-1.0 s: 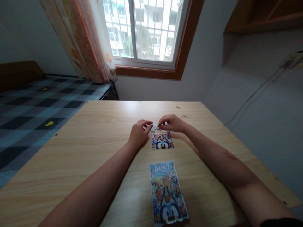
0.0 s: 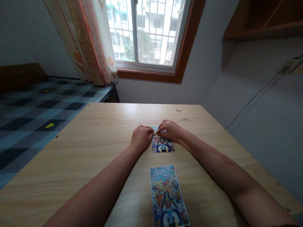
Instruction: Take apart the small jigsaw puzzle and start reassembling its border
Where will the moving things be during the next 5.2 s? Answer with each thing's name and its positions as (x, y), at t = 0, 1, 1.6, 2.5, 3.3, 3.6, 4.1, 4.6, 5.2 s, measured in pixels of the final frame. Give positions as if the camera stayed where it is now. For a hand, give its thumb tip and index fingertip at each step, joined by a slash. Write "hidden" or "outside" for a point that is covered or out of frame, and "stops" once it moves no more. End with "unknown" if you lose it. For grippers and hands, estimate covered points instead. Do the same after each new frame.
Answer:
small jigsaw piece: (182, 120) (182, 120) (182, 120) (182, 118) (175, 117) (164, 127) (162, 131) (161, 128) (166, 130)
right hand: (159, 134)/(157, 135) (176, 110)/(173, 106) (192, 113)/(189, 111) (180, 119)/(180, 118) (173, 117)/(171, 116) (164, 128)/(157, 117) (162, 133)/(157, 110) (162, 129)/(161, 127) (167, 130)/(164, 131)

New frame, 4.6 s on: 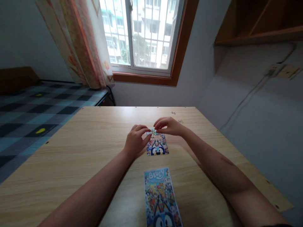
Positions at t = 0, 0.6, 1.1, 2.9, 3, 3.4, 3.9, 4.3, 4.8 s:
small jigsaw piece: (154, 131) (160, 133) (160, 137) hidden hidden hidden hidden hidden hidden
left hand: (151, 134)/(151, 132) (149, 135)/(150, 132) (149, 138)/(151, 136) (141, 127)/(143, 127) (139, 126)/(142, 127) (134, 124)/(139, 126) (133, 124)/(136, 130) stops
right hand: (156, 133)/(155, 130) (161, 133)/(159, 134) (161, 137)/(159, 138) unknown

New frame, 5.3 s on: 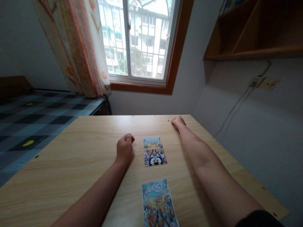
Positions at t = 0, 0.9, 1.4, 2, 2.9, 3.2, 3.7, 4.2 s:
small jigsaw piece: (171, 122) (154, 142) (152, 145) (152, 145) (154, 145) hidden hidden hidden
left hand: (130, 135)/(133, 141) (148, 147)/(150, 148) (148, 146)/(150, 148) (148, 146)/(150, 148) (147, 146)/(150, 147) (147, 145)/(149, 147) (139, 137)/(140, 137) (140, 138)/(142, 138)
right hand: (169, 121)/(171, 121) (154, 143)/(154, 142) (153, 146)/(153, 146) (154, 146)/(154, 145) (155, 145)/(156, 143) (161, 132)/(162, 132) (181, 132)/(180, 129) (181, 132)/(180, 130)

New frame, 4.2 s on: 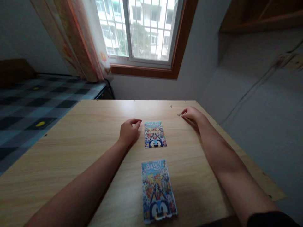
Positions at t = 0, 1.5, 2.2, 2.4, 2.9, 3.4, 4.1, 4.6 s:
small jigsaw piece: (182, 115) (158, 128) (157, 131) (156, 131) (156, 131) hidden hidden hidden
left hand: (139, 122)/(141, 122) (151, 132)/(151, 127) (152, 136)/(152, 126) (152, 136)/(152, 126) (152, 136)/(152, 126) (152, 135)/(152, 127) (141, 121)/(142, 122) (141, 121)/(141, 122)
right hand: (182, 118)/(181, 116) (160, 129)/(158, 129) (159, 131)/(157, 131) (158, 131)/(156, 131) (158, 132)/(155, 132) (158, 131)/(158, 127) (183, 111)/(180, 109) (170, 107)/(171, 107)

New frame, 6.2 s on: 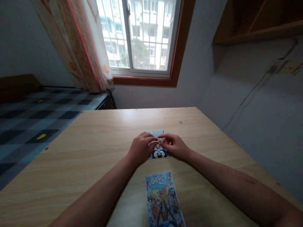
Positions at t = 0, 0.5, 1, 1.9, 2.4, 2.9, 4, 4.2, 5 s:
small jigsaw piece: (159, 141) (164, 137) (162, 139) (156, 139) (156, 140) (155, 140) hidden hidden hidden
small jigsaw piece: (181, 122) (181, 122) (181, 122) (181, 122) (181, 122) (181, 122) (181, 122) (180, 122) (166, 127)
left hand: (158, 142)/(159, 142) (155, 137)/(155, 135) (159, 142)/(161, 138) (152, 140)/(152, 140) (151, 142)/(152, 141) (152, 143)/(153, 143) (151, 143)/(152, 143) (149, 140)/(150, 140) (150, 136)/(152, 135)
right hand: (160, 145)/(157, 139) (163, 137)/(165, 136) (161, 141)/(162, 139) (161, 141)/(156, 138) (159, 145)/(154, 140) (160, 145)/(154, 141) (183, 125)/(183, 118) (183, 124)/(181, 119) (165, 128)/(163, 127)

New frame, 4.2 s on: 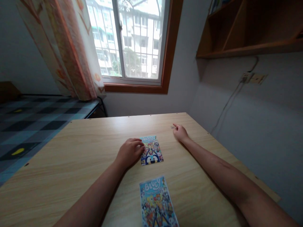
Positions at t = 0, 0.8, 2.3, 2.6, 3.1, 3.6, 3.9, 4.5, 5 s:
small jigsaw piece: (172, 127) (159, 133) (149, 141) (148, 141) (148, 141) (148, 145) (149, 146) hidden hidden
left hand: (143, 147)/(144, 148) (143, 143)/(145, 142) (145, 143)/(146, 144) (145, 144)/(146, 142) (146, 144)/(147, 141) (148, 151)/(149, 147) (148, 152)/(149, 148) (147, 150)/(148, 146) (145, 145)/(148, 140)
right hand: (175, 130)/(173, 124) (158, 134)/(156, 134) (151, 147)/(147, 140) (148, 144)/(148, 141) (148, 143)/(148, 141) (151, 146)/(149, 146) (152, 145)/(150, 144) (159, 133)/(158, 133) (154, 142)/(152, 142)

